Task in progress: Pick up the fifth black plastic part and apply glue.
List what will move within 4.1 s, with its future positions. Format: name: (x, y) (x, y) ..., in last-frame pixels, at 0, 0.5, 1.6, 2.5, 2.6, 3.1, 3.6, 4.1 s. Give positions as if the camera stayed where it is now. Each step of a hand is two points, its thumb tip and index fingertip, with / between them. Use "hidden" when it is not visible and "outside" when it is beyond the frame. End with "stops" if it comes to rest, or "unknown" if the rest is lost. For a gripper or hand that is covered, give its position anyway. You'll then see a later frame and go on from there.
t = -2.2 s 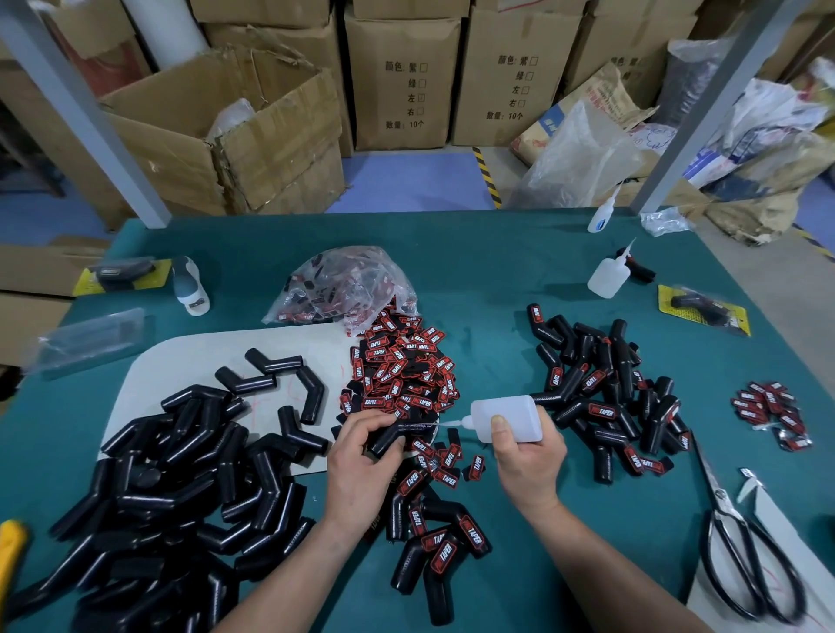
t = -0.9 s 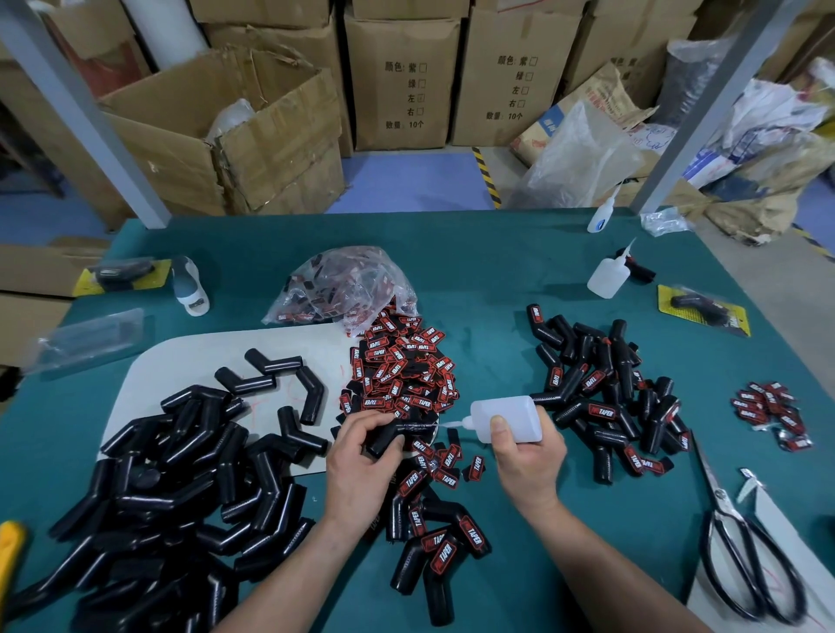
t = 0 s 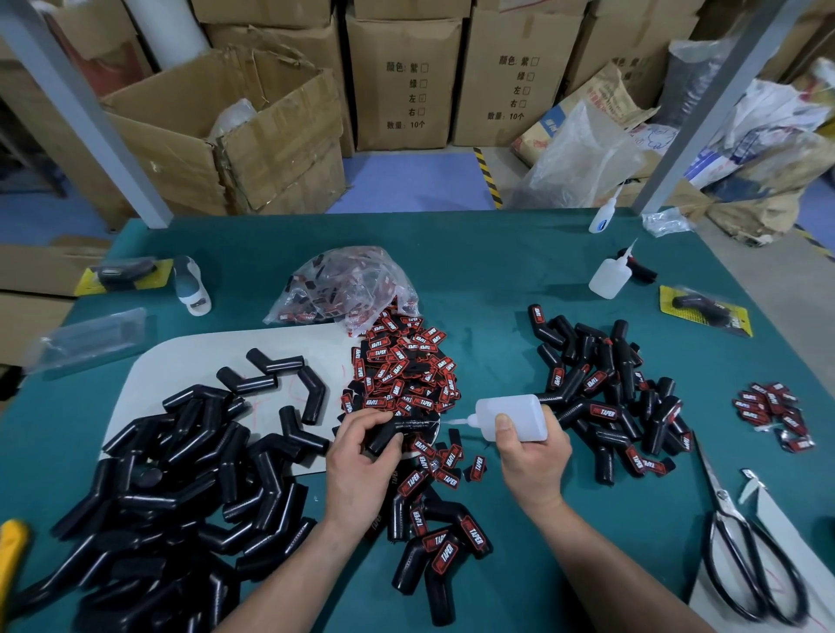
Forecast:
right hand: (501, 416)/(512, 431) (500, 414)/(511, 432) (500, 414)/(511, 429) (504, 413)/(510, 425) (501, 417)/(509, 431) (499, 417)/(509, 430) (503, 415)/(512, 430) (494, 410)/(505, 395)

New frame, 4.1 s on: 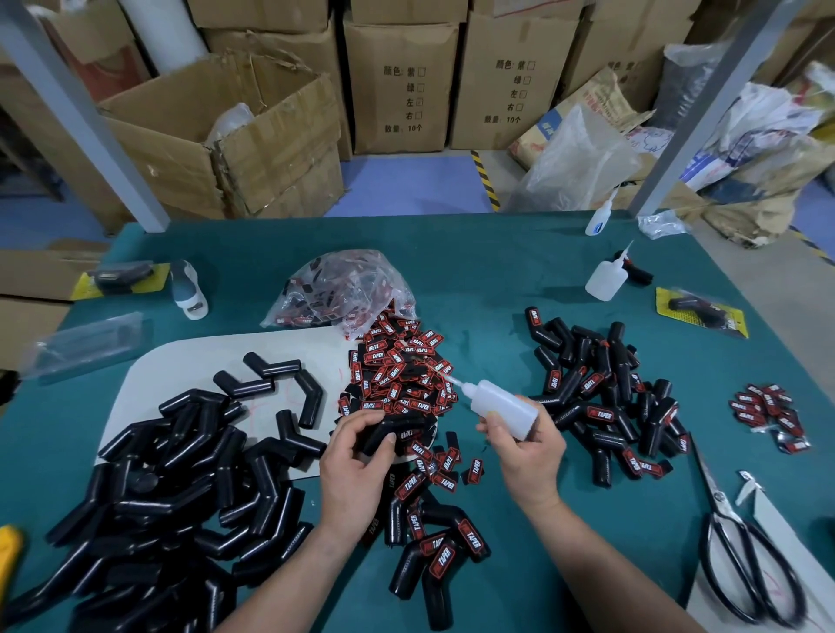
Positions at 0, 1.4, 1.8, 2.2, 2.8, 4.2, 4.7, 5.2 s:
translucent white glue bottle: (502, 409) (479, 403) (508, 387) (519, 429) (513, 430) (510, 431) (492, 398) (482, 405)
left hand: (390, 436)/(388, 414) (382, 434)/(374, 414) (381, 426)/(366, 404) (393, 435)/(383, 414) (393, 434)/(383, 413) (394, 438)/(387, 417) (399, 439)/(395, 417) (377, 427)/(367, 409)
right hand: (491, 412)/(502, 397) (464, 411)/(473, 385) (499, 394)/(501, 383) (517, 415)/(520, 423) (506, 417)/(519, 424) (505, 420)/(513, 425) (475, 407)/(486, 394) (465, 417)/(482, 401)

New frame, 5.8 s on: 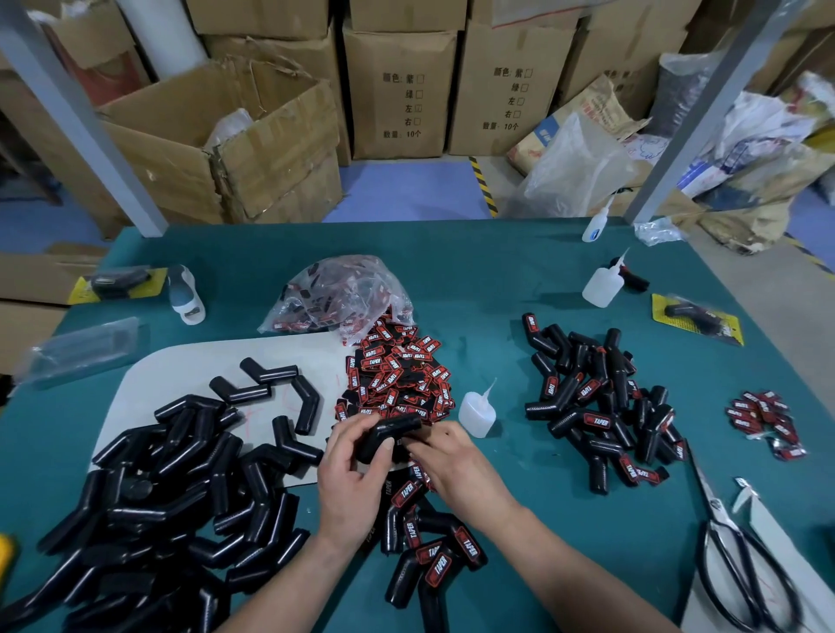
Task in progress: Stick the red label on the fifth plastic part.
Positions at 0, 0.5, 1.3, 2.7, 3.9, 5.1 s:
small red label: hidden hidden hidden hidden (410, 412) (397, 431)
right hand: (417, 456)/(402, 439) (415, 450)/(406, 439) (480, 424)/(503, 409) (408, 441)/(404, 434) (421, 420)/(421, 411) (410, 431)/(405, 424)

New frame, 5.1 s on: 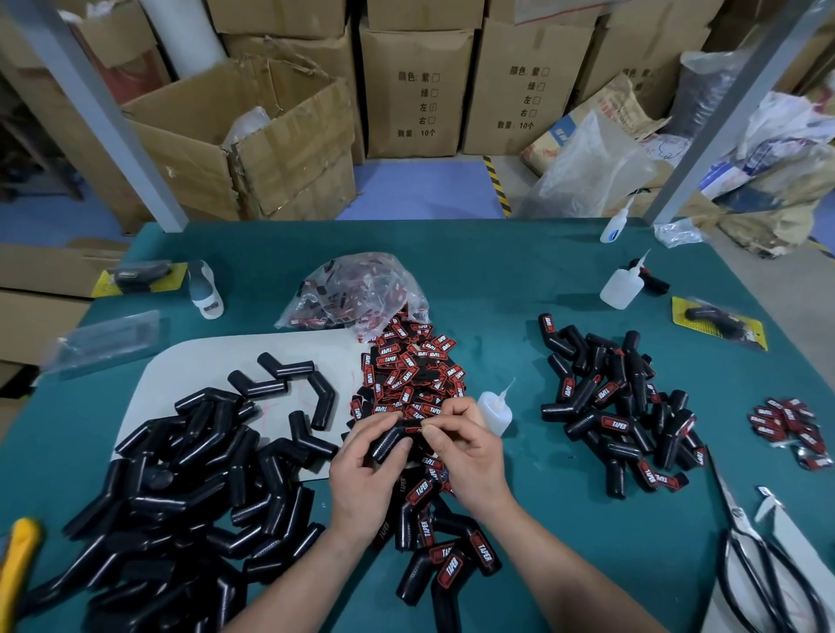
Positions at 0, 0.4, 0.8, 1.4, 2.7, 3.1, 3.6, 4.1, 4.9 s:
left hand: (407, 439)/(400, 411) (408, 436)/(399, 411) (405, 438)/(399, 412) (399, 434)/(393, 414) (402, 437)/(396, 420) (407, 439)/(399, 416) (411, 444)/(404, 421) (407, 450)/(402, 421) (403, 443)/(400, 431)
right hand: (425, 430)/(420, 422) (424, 429)/(419, 422) (424, 430)/(419, 423) (416, 434)/(417, 431) (416, 434)/(430, 461) (418, 435)/(426, 454) (419, 437)/(425, 457) (419, 435)/(423, 452) (420, 442)/(413, 448)

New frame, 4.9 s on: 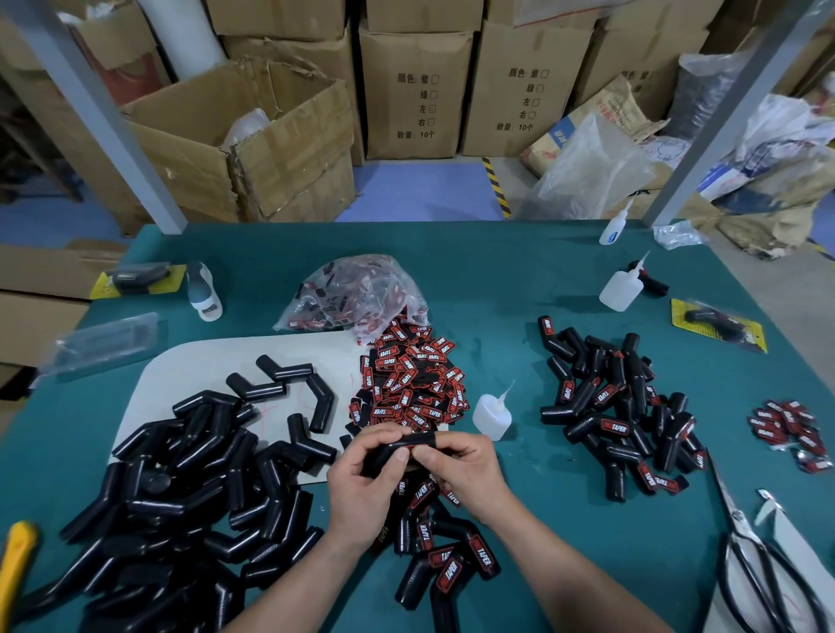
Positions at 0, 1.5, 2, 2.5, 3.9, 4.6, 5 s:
left hand: (402, 446)/(399, 434) (404, 445)/(410, 438) (398, 443)/(402, 435) (406, 450)/(418, 438) (403, 449)/(410, 440) stops
right hand: (419, 445)/(412, 451) (430, 426)/(450, 460) (420, 440)/(415, 445) (416, 446)/(418, 456) (409, 460)/(436, 480) (408, 460)/(436, 483) (406, 455)/(427, 478)

